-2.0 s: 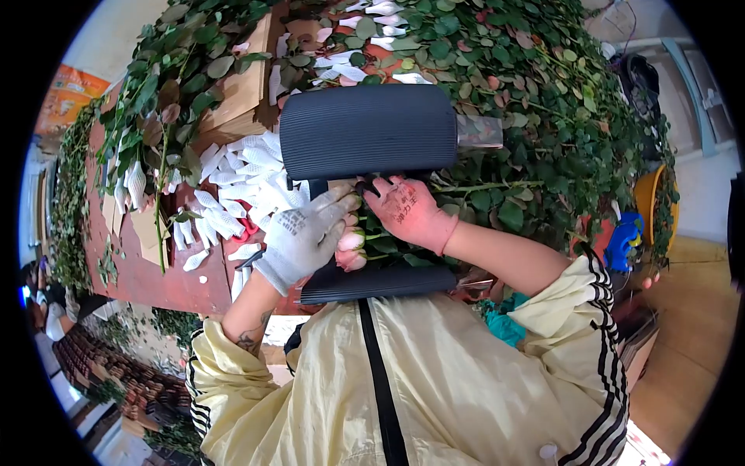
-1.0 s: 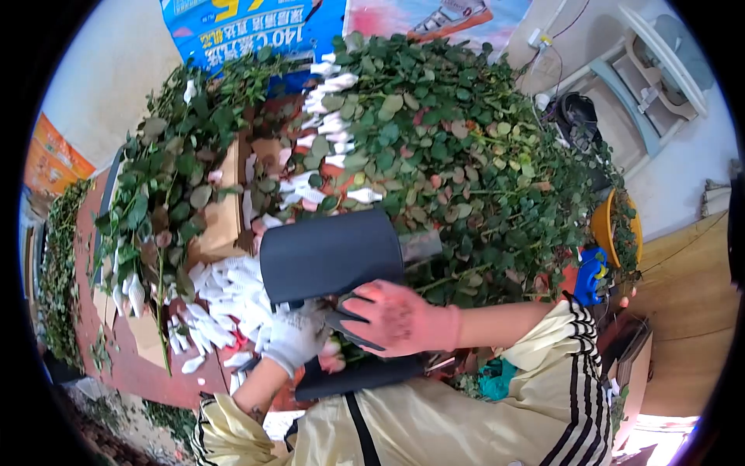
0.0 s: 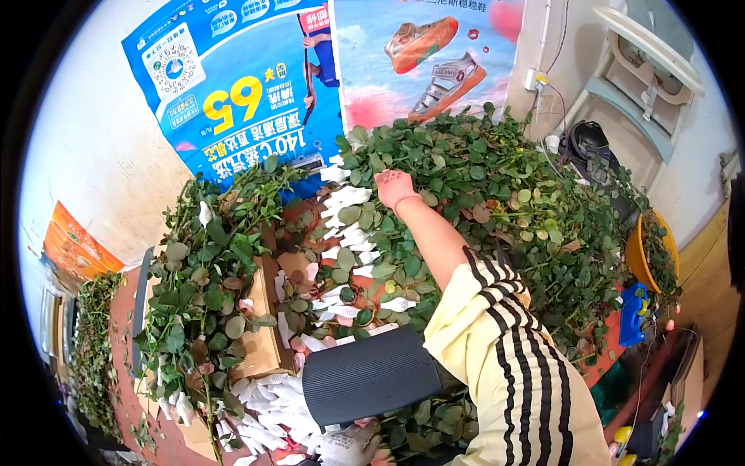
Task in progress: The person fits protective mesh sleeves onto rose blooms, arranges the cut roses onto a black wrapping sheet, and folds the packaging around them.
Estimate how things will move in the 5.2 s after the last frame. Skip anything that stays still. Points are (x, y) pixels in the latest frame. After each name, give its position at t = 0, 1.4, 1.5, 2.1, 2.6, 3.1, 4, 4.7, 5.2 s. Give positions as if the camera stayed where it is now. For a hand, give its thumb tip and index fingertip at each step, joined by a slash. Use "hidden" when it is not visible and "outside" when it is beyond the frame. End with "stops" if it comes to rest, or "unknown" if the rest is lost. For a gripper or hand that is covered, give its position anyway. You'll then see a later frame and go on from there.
single leafy rose: (402, 192) (553, 84) (521, 114) (625, 126) hidden hidden hidden hidden hidden
single leafy rose: hidden hidden hidden hidden (462, 305) (490, 186) (404, 424) (429, 401) (431, 395)
white mesh sleeve: hidden hidden hidden hidden (413, 307) (512, 171) outside (361, 428) (358, 418)
left hand: (377, 438)/(370, 427) (380, 441)/(375, 428) (378, 441)/(373, 427) (378, 440)/(374, 423) (378, 440)/(373, 425) (377, 440)/(373, 425) outside (384, 460)/(369, 435) outside/(373, 440)
right hand: (384, 189)/(382, 183) (575, 50)/(570, 43) (535, 79)/(532, 64) (664, 113)/(665, 100) (428, 287)/(421, 285) (528, 191)/(526, 165) (469, 428)/(461, 434) (403, 425)/(384, 419) (401, 415)/(381, 412)

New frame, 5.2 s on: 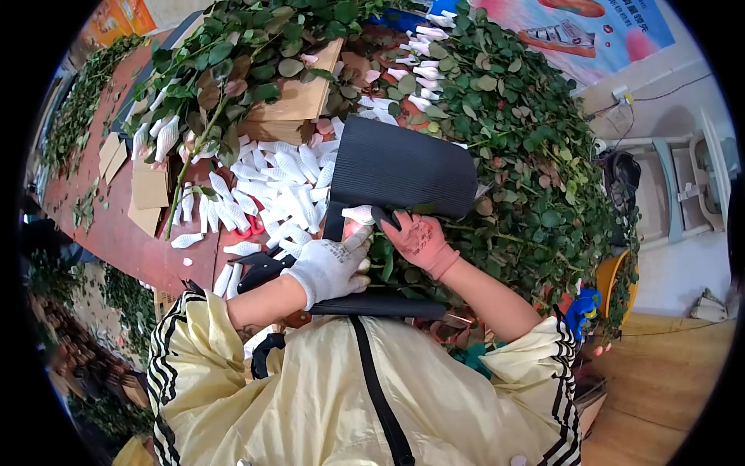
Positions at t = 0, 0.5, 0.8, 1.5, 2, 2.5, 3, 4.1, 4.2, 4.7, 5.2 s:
white mesh sleeve: (359, 214) (356, 215) (360, 213) (362, 215) (335, 208) hidden hidden hidden hidden hidden hidden
bunch of bare pink roses: (393, 266) (393, 266) (393, 266) (393, 266) (393, 266) (391, 267) (382, 267) (380, 262) (378, 262) (379, 256) (381, 250)
left hand: (364, 282)/(363, 245) (364, 284)/(362, 247) (333, 213)/(327, 215) (347, 208)/(339, 221) (311, 197)/(304, 210) (370, 253)/(370, 231) (353, 233)/(361, 229) (360, 244)/(359, 210) (358, 247)/(357, 210) (363, 249)/(360, 228) (346, 260)/(339, 249)
right hand: (398, 234)/(381, 221) (389, 237)/(381, 227) (390, 231)/(385, 218) (392, 231)/(386, 216) (392, 232)/(386, 219) (390, 233)/(382, 219) (386, 250)/(388, 236) (379, 262)/(387, 250) (381, 270)/(386, 255) (379, 288)/(388, 272) (379, 290)/(384, 274)

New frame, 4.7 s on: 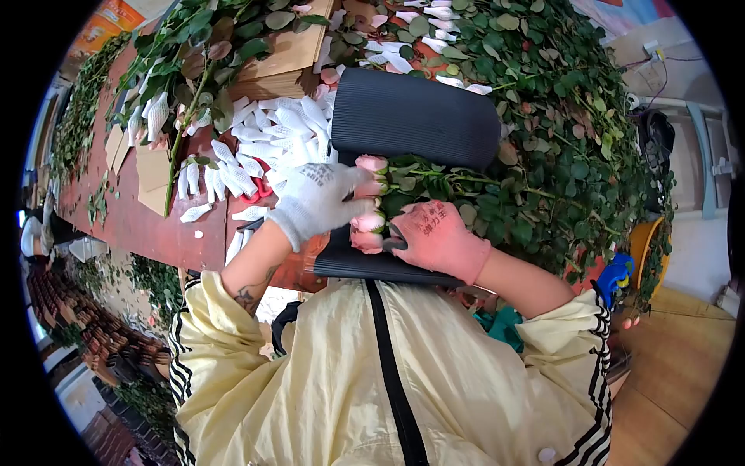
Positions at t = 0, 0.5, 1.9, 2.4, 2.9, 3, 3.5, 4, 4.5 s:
black corrugated wrapping sheet: (413, 128) (413, 128) (425, 190) (423, 190) (412, 196) (416, 203) (404, 191) (403, 236) (390, 258)
small brown cardboard piece: hidden hidden (125, 212) (137, 186) (206, 179) (323, 163) (377, 189) (387, 154) (413, 217)
left hand: (372, 205)/(370, 181) (356, 218)/(348, 206) (176, 221)/(183, 209) (162, 185)/(136, 175) (193, 221)/(225, 184) (287, 198)/(323, 175) (359, 252)/(360, 218) (367, 302)/(376, 256) (380, 303)/(385, 276)
right hand: (395, 248)/(405, 230) (394, 251)/(400, 233) (380, 233)/(369, 210) (387, 228)/(375, 206) (362, 234)/(350, 213) (367, 236)/(355, 215) (371, 233)/(359, 212) (392, 177)/(388, 140) (423, 225)/(429, 227)

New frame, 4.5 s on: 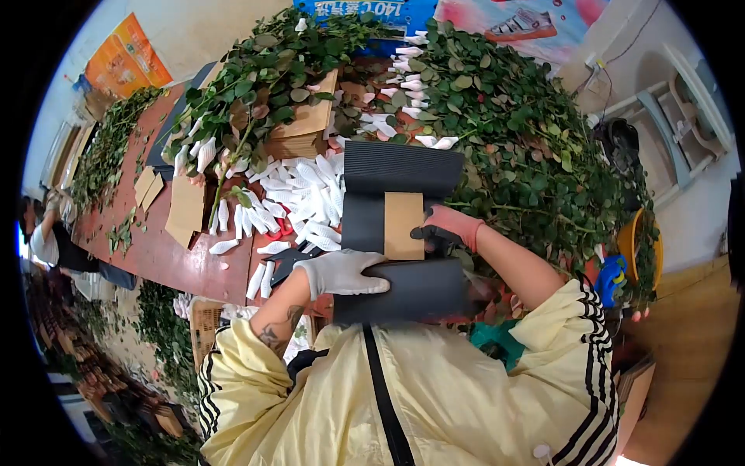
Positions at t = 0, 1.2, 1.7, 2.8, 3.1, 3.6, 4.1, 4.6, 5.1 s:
black corrugated wrapping sheet: (390, 262) (403, 208) (409, 220) stops
small brown cardboard piece: (404, 226) (378, 224) stops
bunch of mesh-sleeved roses: hidden hidden hidden (457, 37) (452, 63) (450, 64) (483, 72) (443, 85) (441, 91)
left hand: (384, 284)/(386, 270) (375, 277)/(372, 260) (376, 269)/(372, 266) (375, 279)/(376, 268) (378, 291)/(376, 267) (375, 279)/(376, 269) (382, 275)/(378, 259) stops
right hand: (412, 231)/(418, 236) (387, 224)/(399, 229) (460, 130)/(440, 132) (454, 42)/(452, 31) (456, 62)/(453, 61) (450, 65)/(447, 63) (491, 80)/(485, 59) (453, 85)/(446, 75) (454, 89)/(451, 86)

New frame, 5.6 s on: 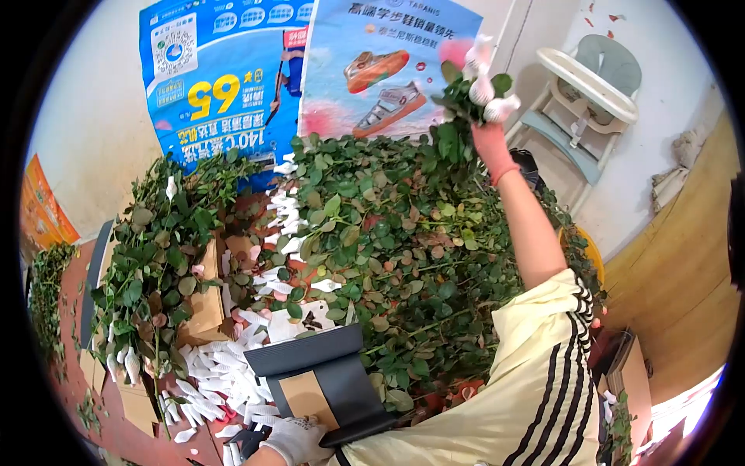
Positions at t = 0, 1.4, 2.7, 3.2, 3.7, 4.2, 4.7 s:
bunch of mesh-sleeved roses: (475, 107) (502, 154) (639, 153) (394, 294) (419, 350) (423, 365) (420, 369)
left hand: (335, 453)/(321, 438) (338, 458)/(324, 435) (338, 457)/(323, 433) (337, 462)/(320, 412) (430, 434)/(417, 384) (423, 456)/(427, 406) (425, 455)/(416, 434)
right hand: (466, 121)/(474, 110) (509, 165)/(513, 161) (637, 149)/(635, 129) (397, 327)/(397, 272) (416, 363)/(394, 307) (420, 360)/(392, 305) (406, 370)/(380, 322)

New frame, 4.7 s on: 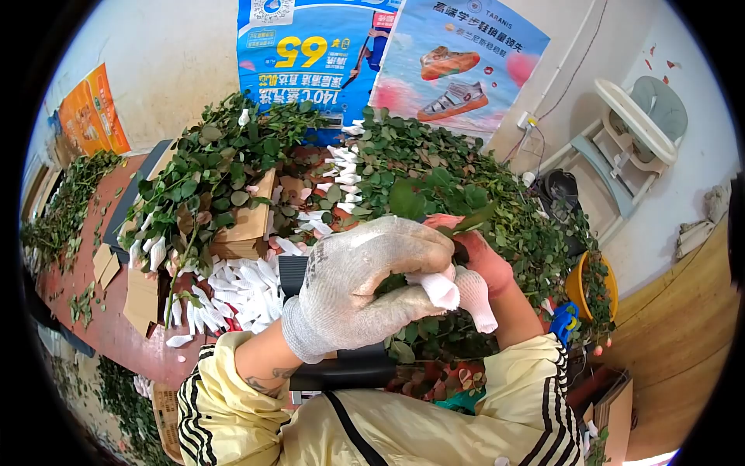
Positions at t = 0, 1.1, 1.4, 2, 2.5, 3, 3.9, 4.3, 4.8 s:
bunch of mesh-sleeved roses: (448, 256) (445, 249) (435, 244) (486, 195) (423, 190) (347, 325) (342, 327) (342, 329) (355, 333)
left hand: (443, 306)/(445, 262) (417, 287)/(421, 230) (411, 283)/(400, 218) (362, 296)/(369, 246) (314, 368)/(311, 341) (309, 386)/(304, 361) (319, 345)/(323, 331) (322, 350)/(326, 333) (325, 349)/(327, 336)
right hand: (428, 286)/(419, 232) (444, 255)/(424, 224) (433, 271)/(422, 228) (445, 266)/(431, 221) (442, 201)/(415, 163) (358, 338)/(350, 310) (355, 332)/(350, 316) (359, 322)/(354, 315) (383, 318)/(373, 312)

